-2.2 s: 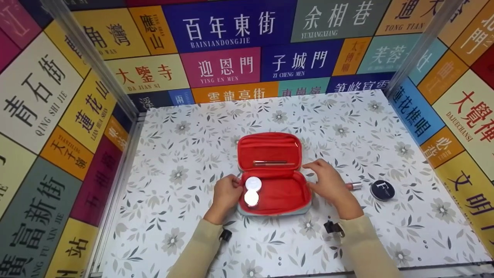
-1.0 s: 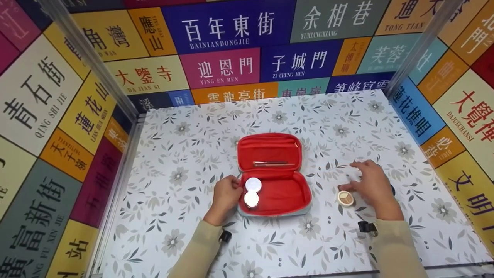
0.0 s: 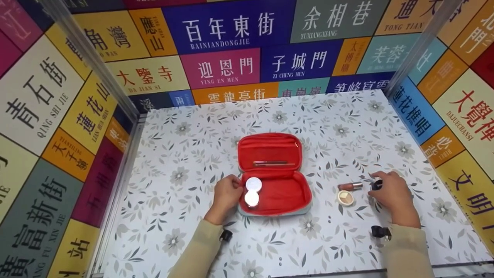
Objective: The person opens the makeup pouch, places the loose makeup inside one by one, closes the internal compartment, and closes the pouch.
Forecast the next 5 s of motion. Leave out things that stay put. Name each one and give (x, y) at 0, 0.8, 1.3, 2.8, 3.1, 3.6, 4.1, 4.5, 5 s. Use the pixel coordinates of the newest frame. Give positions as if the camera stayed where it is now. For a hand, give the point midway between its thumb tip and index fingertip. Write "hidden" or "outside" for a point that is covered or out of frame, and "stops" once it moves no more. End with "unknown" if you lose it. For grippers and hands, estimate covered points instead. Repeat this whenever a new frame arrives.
round navy powder compact: (381, 188) (380, 187) (379, 185) (342, 169) (332, 168) (316, 167) (299, 166) (284, 171) (272, 179)
right hand: (375, 180) (377, 184) (376, 181) (341, 164) (330, 162) (314, 162) (297, 161) (283, 167) (271, 174)

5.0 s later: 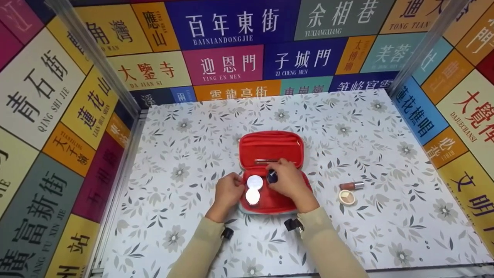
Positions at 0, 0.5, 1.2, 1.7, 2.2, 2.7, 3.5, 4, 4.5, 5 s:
right hand: (273, 173) (270, 179) (270, 183) (269, 184) (271, 183) (283, 179) (307, 175) (323, 177) (335, 181) (342, 186)

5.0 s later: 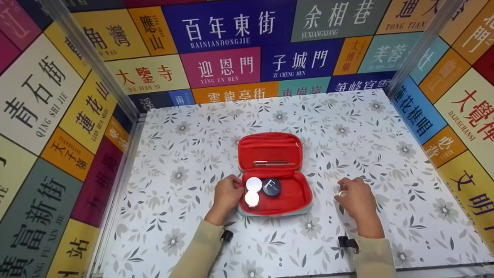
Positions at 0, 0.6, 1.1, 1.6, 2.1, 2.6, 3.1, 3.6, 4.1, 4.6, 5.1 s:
small round beige concealer pot: (343, 195) (343, 196) (343, 196) (343, 195) (337, 188) (323, 181) (309, 176) (292, 176) (285, 180) (285, 183) (285, 185)
right hand: (341, 187) (343, 191) (343, 194) (343, 192) (337, 186) (323, 178) (310, 173) (294, 174) (288, 178) (288, 180) (289, 182)

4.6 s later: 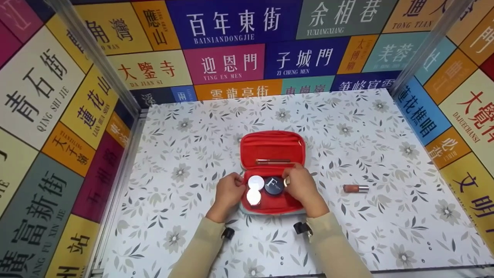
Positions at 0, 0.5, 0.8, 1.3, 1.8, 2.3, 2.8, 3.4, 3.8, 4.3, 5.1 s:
right hand: (291, 179) (291, 181) (290, 182) (296, 177) (307, 173) (325, 175) (338, 176) (349, 178) (352, 181) stops

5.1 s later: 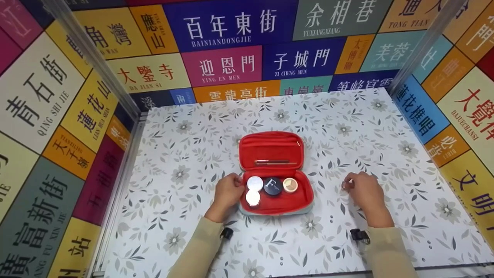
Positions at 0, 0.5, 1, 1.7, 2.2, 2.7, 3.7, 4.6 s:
pink lip gloss tube with silver cap: (350, 186) (340, 179) (312, 179) (285, 191) (280, 198) stops
left hand: (247, 181) (247, 180) (247, 181) (247, 181) (247, 181) (247, 180) (245, 173) (262, 150)
right hand: (350, 181) (339, 175) (315, 176) (285, 187) (280, 193) (279, 195) (294, 179) (313, 136)

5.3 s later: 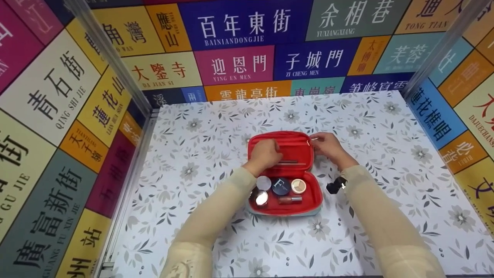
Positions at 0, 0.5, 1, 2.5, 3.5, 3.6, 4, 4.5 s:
left hand: (282, 151) (305, 149) (317, 145) (314, 141) (306, 140) (305, 140) (302, 141) (297, 140)

